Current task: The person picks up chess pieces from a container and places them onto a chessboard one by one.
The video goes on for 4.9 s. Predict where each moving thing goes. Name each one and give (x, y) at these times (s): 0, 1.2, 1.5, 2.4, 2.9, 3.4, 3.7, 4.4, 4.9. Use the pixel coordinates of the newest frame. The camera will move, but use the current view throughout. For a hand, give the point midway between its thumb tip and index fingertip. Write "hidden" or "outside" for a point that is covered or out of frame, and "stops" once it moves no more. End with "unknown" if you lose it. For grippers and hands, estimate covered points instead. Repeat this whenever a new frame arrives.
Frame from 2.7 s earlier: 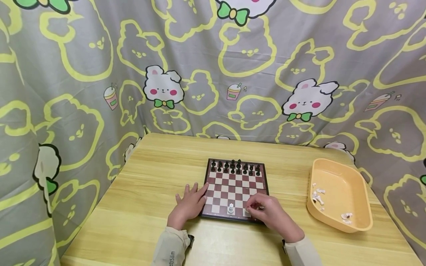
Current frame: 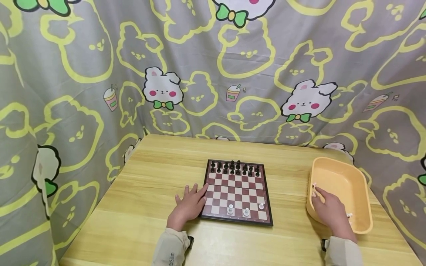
white chess piece: hidden hidden hidden (333, 186) (349, 185) (360, 188) (361, 189) (353, 186) (351, 184)
right hand: (317, 191) (316, 200) (319, 197) (338, 184) (355, 184) (368, 188) (369, 189) (357, 184) (356, 184)

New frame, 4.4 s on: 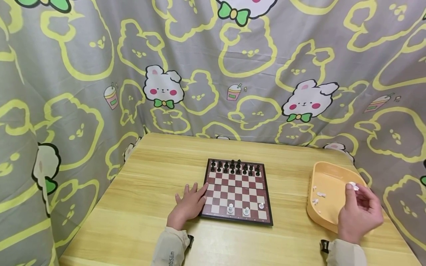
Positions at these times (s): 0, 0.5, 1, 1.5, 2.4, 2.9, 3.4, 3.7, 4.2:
white chess piece: (353, 186) (352, 184) (321, 180) (278, 191) (264, 213) stops
right hand: (358, 185) (356, 184) (325, 180) (281, 193) (265, 216) (263, 217) (263, 217) (264, 216) (297, 195)

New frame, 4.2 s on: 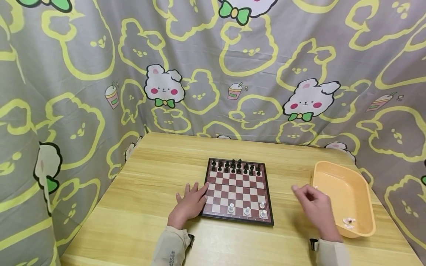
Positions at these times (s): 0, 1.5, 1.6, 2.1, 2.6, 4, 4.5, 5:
white chess piece: hidden (320, 205) (320, 205) (325, 202) (330, 195) (350, 185) (356, 185) (338, 181)
right hand: (298, 195) (322, 204) (323, 204) (328, 202) (335, 193) (356, 184) (360, 184) (340, 180)

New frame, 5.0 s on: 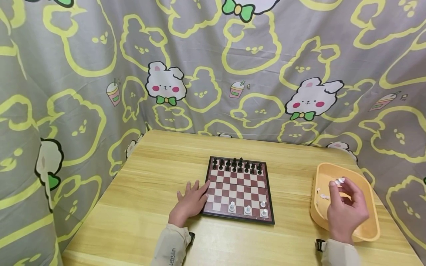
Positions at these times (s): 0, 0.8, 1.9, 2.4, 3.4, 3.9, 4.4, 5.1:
white chess piece: (340, 181) (280, 182) (241, 208) stops
right hand: (342, 181) (281, 186) (242, 210) (240, 209) (272, 189) (326, 191) (320, 203) (324, 203)

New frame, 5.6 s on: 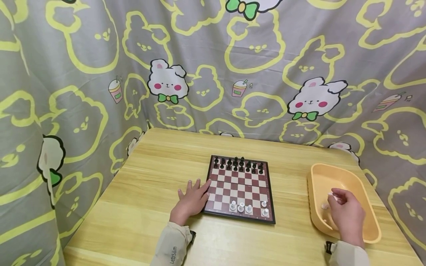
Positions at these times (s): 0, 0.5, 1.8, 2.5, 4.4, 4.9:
white chess piece: (334, 197) (349, 190) (337, 183) (314, 181) (257, 209) (256, 210)
right hand: (336, 194) (353, 188) (342, 181) (318, 181) (256, 212) (256, 212)

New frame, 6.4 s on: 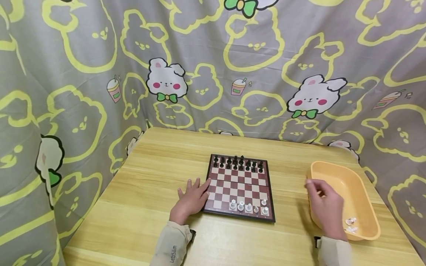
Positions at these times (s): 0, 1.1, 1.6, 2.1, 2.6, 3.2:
right hand: (308, 184) (327, 197) (331, 210) (333, 212) (331, 211) (339, 190)

